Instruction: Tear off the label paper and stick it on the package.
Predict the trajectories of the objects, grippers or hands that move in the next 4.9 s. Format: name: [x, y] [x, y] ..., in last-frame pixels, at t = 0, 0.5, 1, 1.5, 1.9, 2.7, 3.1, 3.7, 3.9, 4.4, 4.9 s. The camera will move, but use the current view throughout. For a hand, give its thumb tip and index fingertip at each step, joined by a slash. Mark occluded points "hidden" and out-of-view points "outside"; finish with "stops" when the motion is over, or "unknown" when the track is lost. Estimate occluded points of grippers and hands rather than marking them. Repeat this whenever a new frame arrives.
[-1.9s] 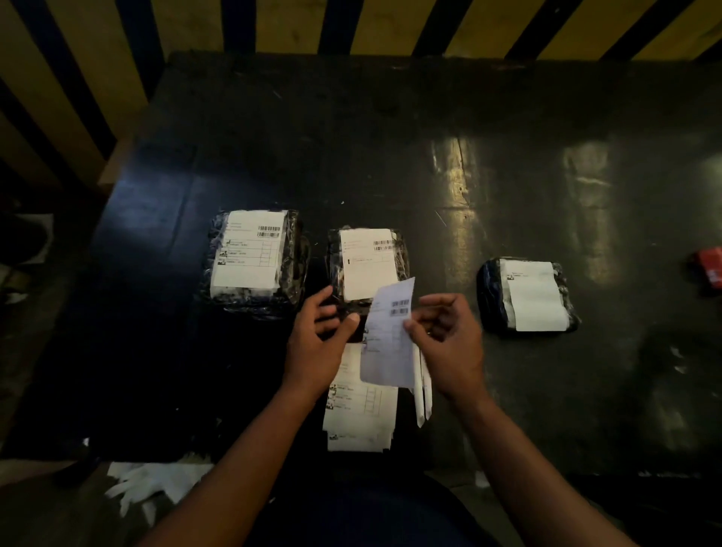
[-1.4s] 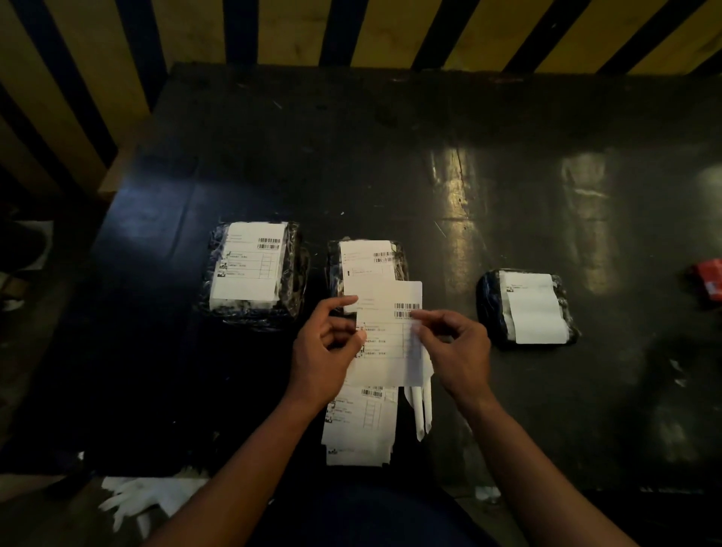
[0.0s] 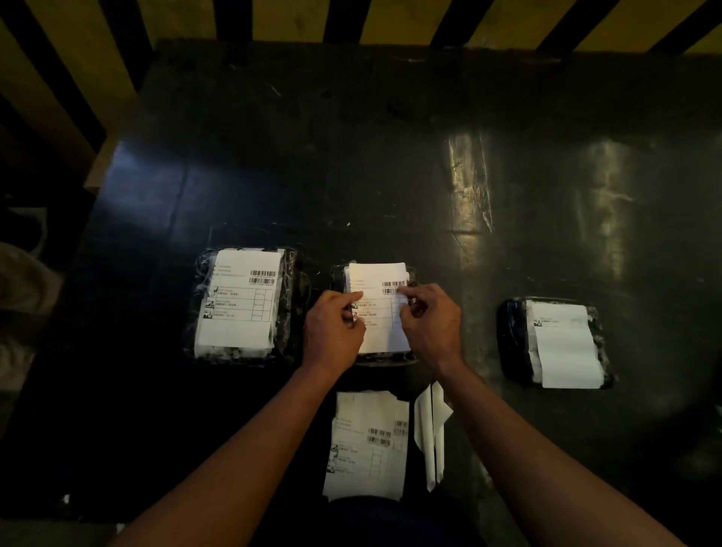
left hand: [360, 321]/[358, 291] [355, 322]/[354, 294] [369, 330]/[363, 291] [366, 330]/[362, 292] [366, 331]/[361, 292] [364, 331]/[362, 292] [390, 374]/[385, 322] [389, 377]/[383, 322] [358, 378]/[353, 323] [361, 339]/[348, 291] [371, 301]/[351, 259]
right hand: [401, 303]/[403, 290] [396, 310]/[407, 289] [375, 317]/[375, 285] [379, 304]/[399, 262] [402, 324]/[413, 290] [373, 379]/[380, 332] [393, 378]/[403, 329] stops

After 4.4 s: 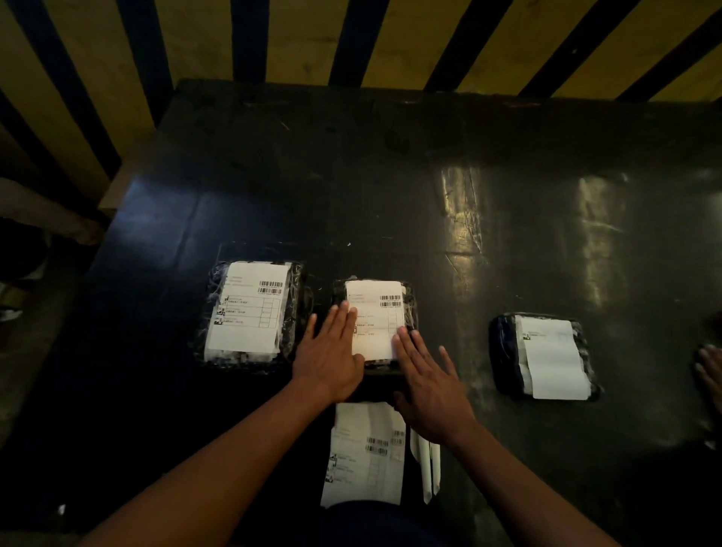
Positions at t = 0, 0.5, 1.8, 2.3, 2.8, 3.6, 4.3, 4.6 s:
white shipping label: [376, 319] [379, 317] [409, 306] [547, 349] [585, 354] [573, 360] stops
black plastic-wrapped package: [375, 324] [375, 324] [399, 311] [534, 349] [572, 355] [567, 362] stops
white shipping label: hidden hidden hidden hidden hidden [369, 458] [373, 461] [384, 456]
left hand: [361, 348]/[349, 302] [370, 312]/[352, 274] [394, 340]/[380, 289] [515, 386]/[509, 327] [537, 396]/[533, 344] [334, 482]/[338, 443] [344, 483]/[347, 433] [344, 484]/[346, 430]
right hand: [392, 388]/[400, 334] [392, 389]/[398, 334] [419, 330]/[439, 296] [541, 371]/[577, 336] [576, 378]/[601, 342] [385, 470]/[398, 446] [391, 447]/[407, 425] [414, 442]/[422, 423]

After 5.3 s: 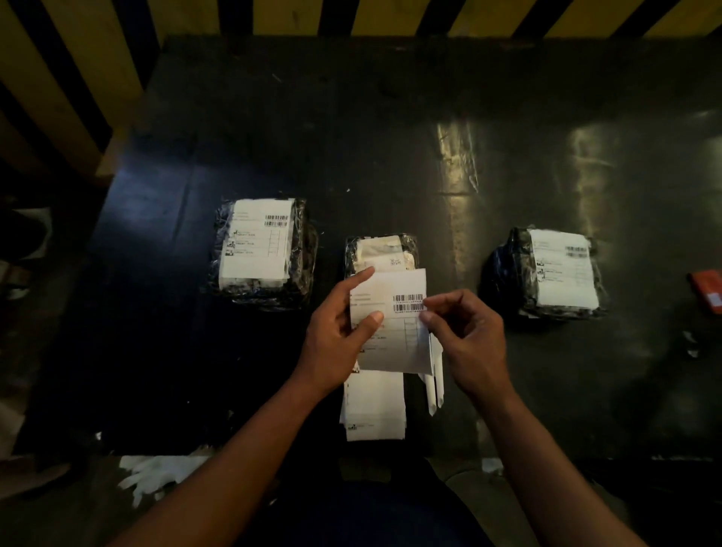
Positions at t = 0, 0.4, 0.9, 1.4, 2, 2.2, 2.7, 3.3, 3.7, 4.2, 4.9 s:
white shipping label: [390, 320] [381, 302] [364, 299] [364, 308] [387, 275] [395, 285] [404, 300] [380, 259] [371, 273] [365, 281] [365, 272]
white label backing paper: hidden hidden hidden hidden hidden hidden hidden hidden hidden [414, 283] [452, 280]
left hand: [379, 316]/[371, 273] [375, 303]/[375, 273] [363, 292]/[363, 267] [362, 300]/[364, 276] [383, 294]/[369, 254] [397, 298]/[383, 257] [369, 288]/[358, 259] [362, 282]/[364, 259] [370, 285]/[365, 263] [348, 301]/[343, 271] [336, 297]/[328, 270]
right hand: [423, 316]/[426, 309] [423, 279]/[423, 271] [423, 259]/[424, 246] [421, 265]/[423, 251] [404, 276]/[415, 258] [398, 282]/[408, 266] [406, 276]/[411, 272] [379, 293]/[380, 272] [386, 290]/[395, 267] [424, 297]/[431, 273] [467, 299]/[484, 278]

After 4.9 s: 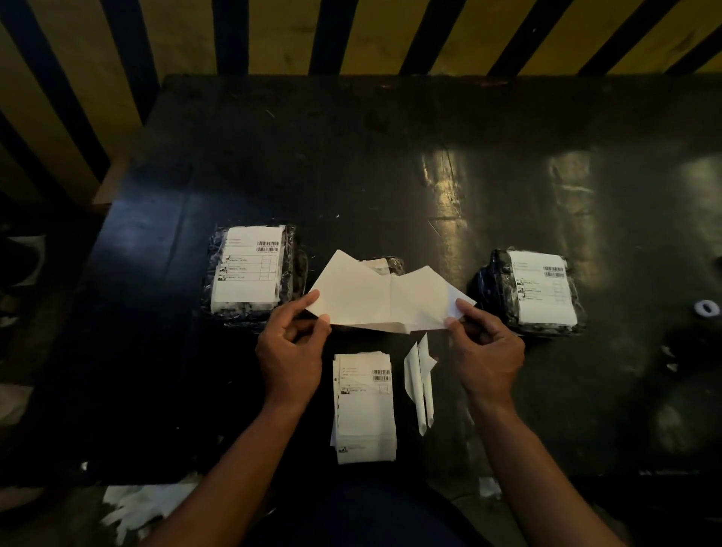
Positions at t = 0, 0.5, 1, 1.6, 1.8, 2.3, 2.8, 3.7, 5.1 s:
white shipping label: [351, 294] [354, 294] [349, 303] [337, 328] [351, 335] [360, 337] [378, 349] [376, 314] [371, 287]
white label backing paper: [430, 300] [442, 303] [447, 314] [444, 348] [442, 353] [447, 369] stops
left hand: [324, 319]/[315, 293] [326, 316]/[316, 290] [311, 315]/[304, 288] [319, 333]/[319, 304] [336, 340]/[334, 305] [357, 347]/[349, 303] [344, 328]/[325, 307] [354, 318]/[357, 308] [352, 298]/[354, 275]
right hand: [448, 318]/[463, 298] [465, 321]/[480, 300] [480, 321]/[496, 301] [453, 371]/[447, 356] [431, 380]/[430, 365] [371, 361]/[375, 340] [393, 329]/[404, 308] [400, 313]/[398, 291] [387, 294]/[389, 266]

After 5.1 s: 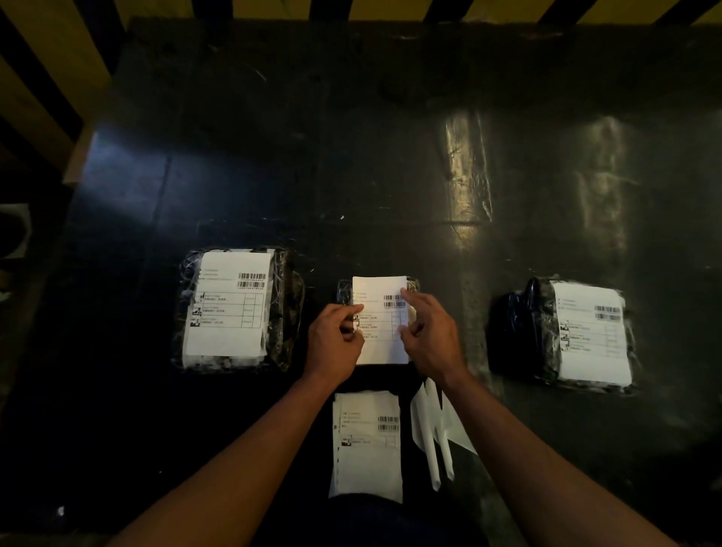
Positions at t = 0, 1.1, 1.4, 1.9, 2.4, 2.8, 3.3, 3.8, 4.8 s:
left hand: [357, 333]/[360, 305] [366, 348]/[368, 312] [366, 347]/[365, 307] [368, 346]/[367, 306] [367, 348]/[365, 307] [363, 349]/[364, 307] [363, 349]/[364, 308] [374, 408]/[384, 357] [368, 389]/[368, 337]
right hand: [399, 328]/[402, 292] [396, 348]/[392, 316] [371, 331]/[375, 299] [395, 315]/[405, 277] [397, 337]/[399, 299] [410, 363]/[409, 327] [401, 406]/[401, 357] [395, 400]/[396, 353] [397, 405]/[395, 350]

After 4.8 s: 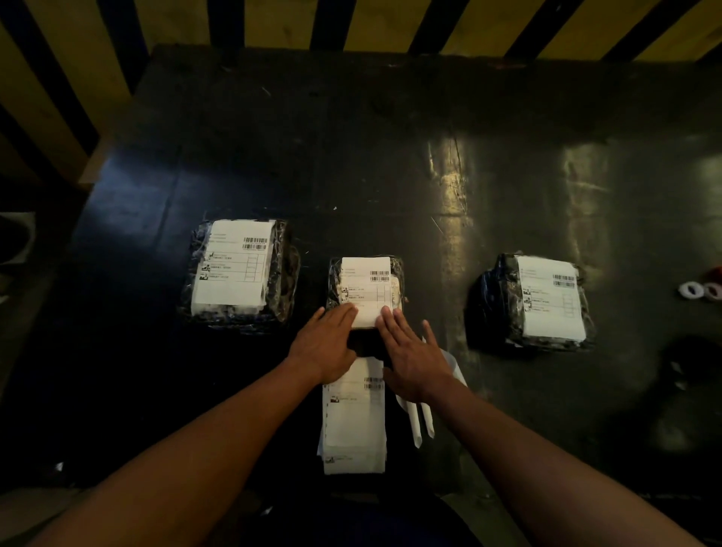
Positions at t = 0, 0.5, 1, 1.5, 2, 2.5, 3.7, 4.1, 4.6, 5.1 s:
white shipping label: [367, 292] [366, 291] [366, 291] [366, 291] [366, 290] [411, 287] [571, 289] stops
black plastic-wrapped package: [365, 294] [365, 294] [365, 294] [365, 294] [365, 292] [410, 288] [567, 293] stops
white shipping label: [354, 403] [354, 403] [354, 403] [354, 403] [354, 403] [354, 403] [354, 403] [354, 403] [358, 399] [368, 397]
left hand: [355, 347]/[356, 303] [365, 330]/[367, 289] [360, 308]/[361, 270] [358, 286]/[355, 252] [352, 317]/[337, 267] [398, 324]/[379, 266] [409, 353]/[410, 317] [314, 414]/[308, 385] [327, 430]/[331, 384] [329, 436]/[329, 381]
right hand: [382, 363]/[380, 315] [385, 360]/[381, 313] [385, 359]/[381, 311] [383, 356]/[379, 310] [374, 308]/[389, 271] [425, 307]/[436, 270] [488, 334]/[489, 302] [381, 403]/[383, 383] [366, 401]/[379, 391] [386, 393]/[392, 379]

